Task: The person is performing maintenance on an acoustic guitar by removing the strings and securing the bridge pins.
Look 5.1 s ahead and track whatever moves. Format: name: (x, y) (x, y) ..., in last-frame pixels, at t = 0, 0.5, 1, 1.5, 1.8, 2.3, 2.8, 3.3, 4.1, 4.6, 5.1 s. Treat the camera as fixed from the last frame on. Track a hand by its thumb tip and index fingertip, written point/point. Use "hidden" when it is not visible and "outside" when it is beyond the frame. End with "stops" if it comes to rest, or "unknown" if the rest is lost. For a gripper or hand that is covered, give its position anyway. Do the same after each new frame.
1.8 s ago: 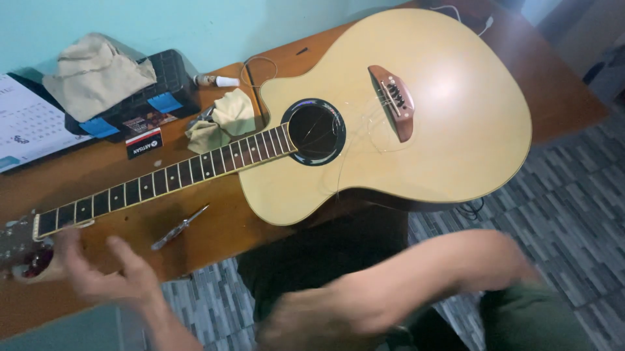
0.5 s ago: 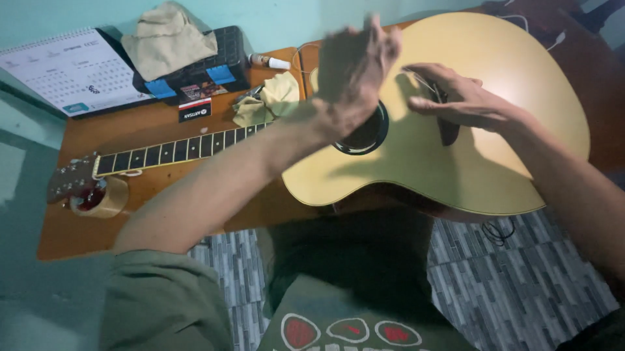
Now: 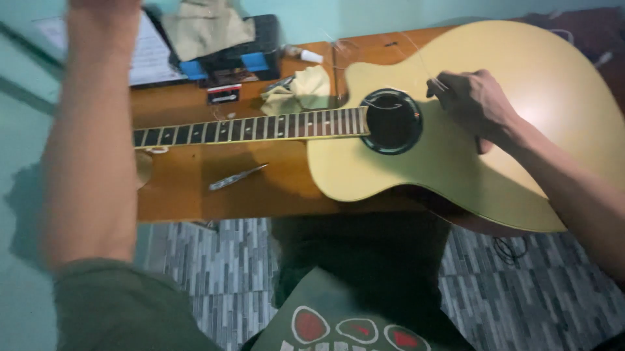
clear-handled screwdriver: (237, 177) (237, 177) (237, 177) (238, 172) (240, 159) (491, 77) (467, 93) (461, 94) (479, 99) (471, 107) (475, 111)
black bridge pin: hidden hidden hidden hidden hidden hidden hidden (490, 100) (500, 99) (503, 102) (511, 100)
guitar string with gold ball end: (337, 47) (252, 94) (291, 108) stops
left hand: (231, 9)/(239, 4) (234, 98)/(233, 84) (349, 106)/(353, 74) (244, 177)/(234, 160) (236, 168)/(235, 162) (475, 93)/(480, 75) (448, 96)/(458, 91) (448, 90)/(468, 88) (488, 105)/(492, 93) (459, 116)/(462, 107) (461, 120)/(469, 109)
right hand: (442, 87)/(439, 94) (415, 109)/(407, 78) (432, 113)/(438, 53) (486, 117)/(485, 98) (497, 118)/(496, 96) (461, 145)/(447, 120) (528, 126)/(520, 111) (504, 103)/(498, 93) (506, 96)/(495, 95) (503, 107)/(501, 101) (500, 100)/(495, 100)

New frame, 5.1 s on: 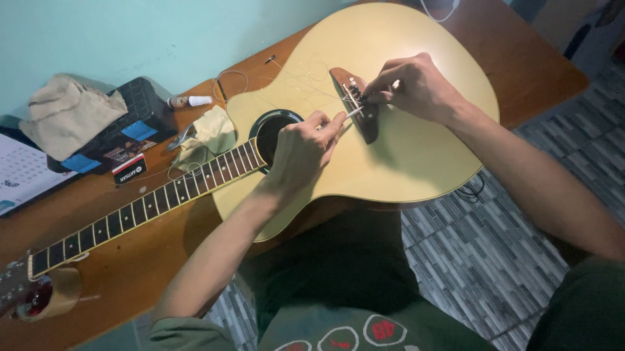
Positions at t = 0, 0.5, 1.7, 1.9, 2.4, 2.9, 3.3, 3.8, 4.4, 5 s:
clear-handled screwdriver: (347, 116) (346, 116) (113, 225) (150, 272) (168, 247) (138, 259) (147, 236) (143, 236) (139, 271) (139, 271)
black bridge pin: (364, 100) (365, 101) (339, 112) (346, 114) (342, 111) (212, 91) (267, 57) (269, 63) stops
guitar string with gold ball end: (195, 169) (195, 169) (195, 169) (195, 169) (195, 169) (195, 169) (195, 169) (195, 169) (195, 169) (278, 95)
left hand: (342, 126)/(343, 114) (341, 128)/(343, 112) (194, 196)/(185, 179) (192, 248)/(191, 234) (191, 236)/(187, 232) (177, 235)/(160, 222) (182, 238)/(173, 233) (165, 237)/(162, 232) (171, 243)/(168, 238) (164, 246)/(160, 241)
right hand: (370, 92)/(366, 94) (368, 101)/(367, 98) (366, 100)/(373, 96) (373, 99)/(381, 96) (372, 89)/(376, 83) (278, 52)/(284, 51) (296, 42)/(290, 42) unknown

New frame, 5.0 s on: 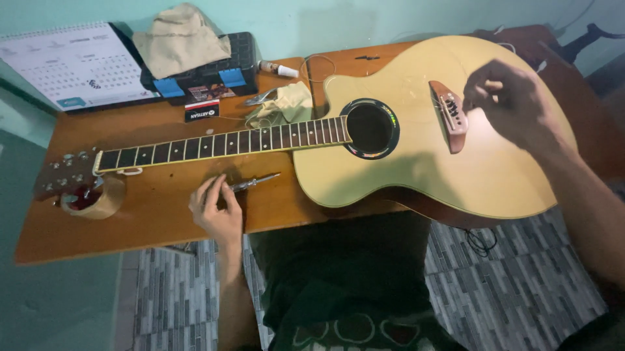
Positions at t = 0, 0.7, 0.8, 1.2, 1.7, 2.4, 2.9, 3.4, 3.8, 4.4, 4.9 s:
guitar string with gold ball end: (391, 83) (385, 129) (376, 135) (365, 151) (379, 108) (387, 88) (392, 72) (354, 88) (389, 63) (347, 89) (362, 99)
left hand: (226, 185)/(224, 179) (382, 116)/(395, 118) (369, 120)/(381, 124) (373, 187)/(381, 186) (412, 309)/(443, 302) (346, 82)/(347, 52) (344, 93)/(355, 82) (328, 94)/(356, 80) (326, 89)/(340, 74) (296, 90)/(301, 62) (336, 130)/(337, 122)
right hand: (474, 92)/(468, 91) (418, 153)/(420, 157) (412, 161)/(413, 163) (402, 111)/(394, 117) (386, 104)/(367, 100) (425, 132)/(411, 127) (433, 93)/(422, 100) (368, 77)/(357, 94) (427, 33)/(419, 55) (355, 80)/(351, 97) (370, 81)/(368, 102)

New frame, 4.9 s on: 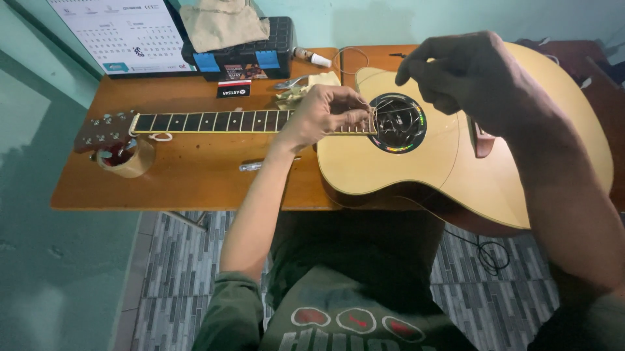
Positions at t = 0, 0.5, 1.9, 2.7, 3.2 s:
guitar string with gold ball end: (395, 93) (406, 98) (430, 82) (388, 123) (421, 179)
left hand: (367, 118)/(369, 111) (359, 101)/(346, 94) (358, 101)/(356, 81) (316, 56)/(330, 49) (411, 199)/(432, 193)
right hand: (410, 69)/(406, 90) (436, 85)/(425, 100) (482, 43)/(464, 41) (400, 110)/(396, 140) (483, 165)/(451, 208)

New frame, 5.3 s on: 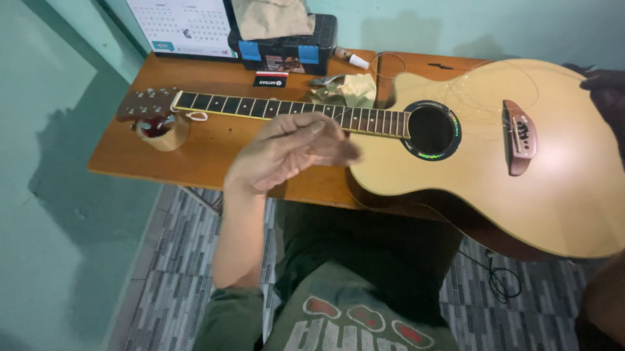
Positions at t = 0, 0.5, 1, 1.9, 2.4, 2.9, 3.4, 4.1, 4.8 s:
guitar string with gold ball end: (420, 112) (416, 152) (426, 158) (415, 146) (422, 150) (415, 160) (416, 163) (367, 168) (383, 175)
left hand: (323, 128)/(346, 133) (407, 161)/(421, 178) (404, 176)/(419, 185) (405, 167)/(417, 175) (386, 138)/(399, 133) (396, 171)/(407, 169) (385, 179)/(403, 160) (376, 169)/(389, 163) (391, 165)/(400, 149)

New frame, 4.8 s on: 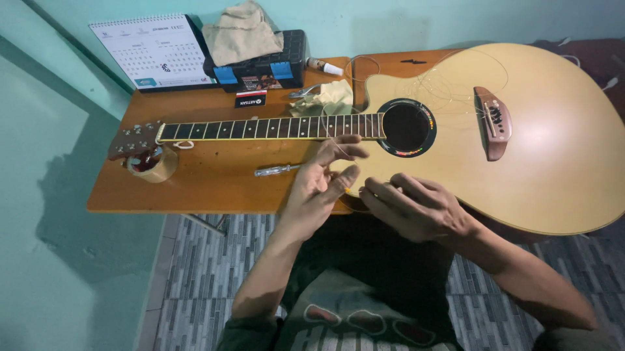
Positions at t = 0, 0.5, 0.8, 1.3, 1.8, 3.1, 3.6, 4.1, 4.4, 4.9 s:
guitar string with gold ball end: (352, 180) (351, 184) (357, 180) (362, 180) (367, 181) (370, 169) (367, 171) (368, 179) (370, 182) (372, 200)
left hand: (355, 170)/(364, 153) (345, 156)/(351, 158) (358, 178)/(369, 179) (363, 176)/(374, 173) (350, 169)/(355, 175) (325, 150)/(327, 147) (310, 150)/(311, 145) (290, 146)/(291, 141) (289, 149)/(291, 140) (296, 156)/(300, 140)
right hand: (372, 200)/(367, 197) (386, 194)/(368, 200) (380, 189)/(370, 197) (380, 196)/(369, 200) (389, 185)/(381, 178) (390, 182)/(401, 176) (431, 193)/(417, 184) (438, 199)/(426, 197) (436, 205)/(431, 199) (440, 199)/(437, 206)

